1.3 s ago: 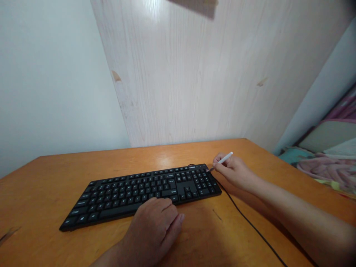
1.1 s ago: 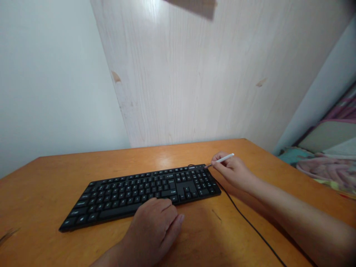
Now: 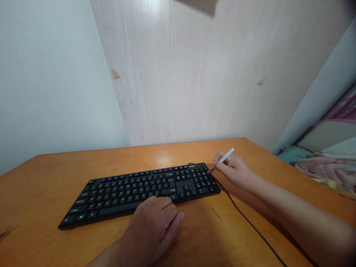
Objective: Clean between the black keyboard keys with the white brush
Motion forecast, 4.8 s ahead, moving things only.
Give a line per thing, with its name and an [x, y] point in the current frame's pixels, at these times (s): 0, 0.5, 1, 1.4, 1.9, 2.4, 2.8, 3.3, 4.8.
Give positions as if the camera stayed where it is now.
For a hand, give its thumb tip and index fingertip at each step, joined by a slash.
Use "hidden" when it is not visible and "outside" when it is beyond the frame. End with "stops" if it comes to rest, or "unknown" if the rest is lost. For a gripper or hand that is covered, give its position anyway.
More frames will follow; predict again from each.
white brush with pink bristles: [221, 161] [219, 170] [221, 163] [220, 171] [219, 165] [220, 159] [220, 159] [219, 168] [220, 171]
right hand: [215, 163]/[217, 169] [215, 173]/[217, 177] [215, 164]/[218, 170] [215, 174]/[217, 178] [214, 167]/[215, 172] [213, 161]/[213, 165] [214, 161]/[214, 166] [216, 172]/[217, 176] [215, 175]/[218, 182]

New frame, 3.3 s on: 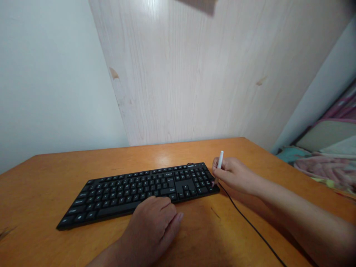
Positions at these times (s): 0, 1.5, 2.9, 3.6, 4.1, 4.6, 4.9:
white brush with pink bristles: [219, 168] [219, 170] [221, 170] [219, 158] [220, 169] [219, 162] [220, 156]
right hand: [215, 172]/[216, 176] [214, 175]/[217, 181] [216, 174]/[219, 181] [212, 159]/[212, 162] [215, 173]/[219, 178] [212, 163]/[215, 168] [212, 157]/[212, 160]

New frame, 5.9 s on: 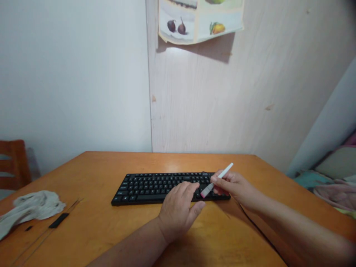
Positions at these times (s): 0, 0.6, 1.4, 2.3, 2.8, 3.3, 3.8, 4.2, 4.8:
white brush with pink bristles: [217, 179] [207, 182] [206, 182] [231, 175] [225, 181] [224, 181] [241, 179] [236, 180] [235, 176]
left hand: [203, 204]/[200, 187] [198, 197]/[195, 196] [196, 187]/[198, 199] [190, 182]/[190, 192] [184, 179]/[184, 188] [182, 179]/[182, 188] [183, 180]/[181, 190] [182, 180]/[181, 190] [180, 178]/[179, 188]
right hand: [213, 179]/[214, 187] [200, 180]/[202, 189] [205, 175]/[204, 182] [226, 170]/[227, 176] [219, 180]/[221, 184] [221, 179]/[221, 184] [237, 176]/[239, 181] [232, 178]/[234, 183] [230, 173]/[230, 179]

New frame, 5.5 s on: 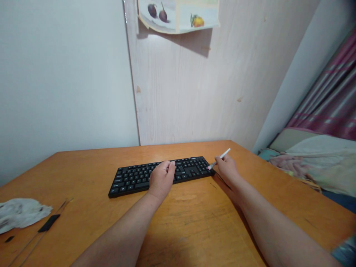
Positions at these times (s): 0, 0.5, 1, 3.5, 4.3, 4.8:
white brush with pink bristles: [219, 159] [213, 157] [214, 158] [219, 156] [199, 162] [200, 160]
left hand: [174, 164]/[172, 173] [174, 164]/[173, 173] [175, 164]/[173, 174] [175, 165]/[174, 174] [191, 177]/[191, 168] [190, 171]/[189, 178]
right hand: [216, 157]/[217, 161] [208, 154]/[208, 158] [210, 157]/[211, 160] [215, 154]/[214, 157] [194, 159]/[193, 164] [197, 158]/[195, 164]

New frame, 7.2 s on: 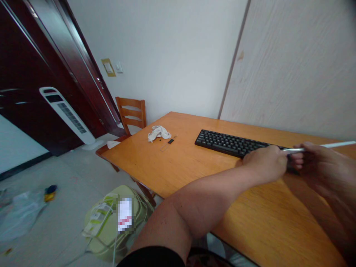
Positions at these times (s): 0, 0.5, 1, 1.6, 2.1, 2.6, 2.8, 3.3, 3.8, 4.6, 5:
white brush with pink bristles: [311, 148] [311, 150] [339, 148] [314, 144] [305, 145] [305, 145] [308, 146] hidden hidden [329, 134] [321, 135]
left hand: [288, 153]/[281, 161] [290, 156]/[292, 166] [272, 148]/[276, 156] [261, 141]/[279, 152] [287, 148]/[290, 159] [293, 153]/[292, 165] [292, 150]/[292, 164] [263, 133]/[262, 146] [246, 125]/[244, 132] [246, 161]/[245, 130] [243, 159]/[241, 132]
right hand: [298, 146]/[300, 153] [301, 146]/[304, 152] [325, 140]/[327, 147] [308, 139]/[300, 147] [297, 139]/[291, 149] [300, 140]/[294, 148] [306, 139]/[301, 149] unknown

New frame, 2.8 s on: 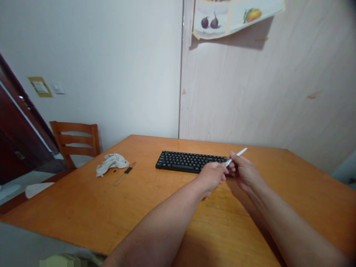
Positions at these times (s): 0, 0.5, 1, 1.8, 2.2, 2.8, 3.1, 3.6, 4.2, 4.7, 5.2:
white brush with pink bristles: [233, 159] hidden hidden [242, 147] [239, 148] [234, 152] [234, 153] [235, 153] [234, 154] [233, 157] [235, 153]
left hand: [225, 163]/[228, 175] [207, 152]/[209, 163] [195, 146]/[195, 153] [202, 177]/[198, 149] [200, 176]/[195, 152] stops

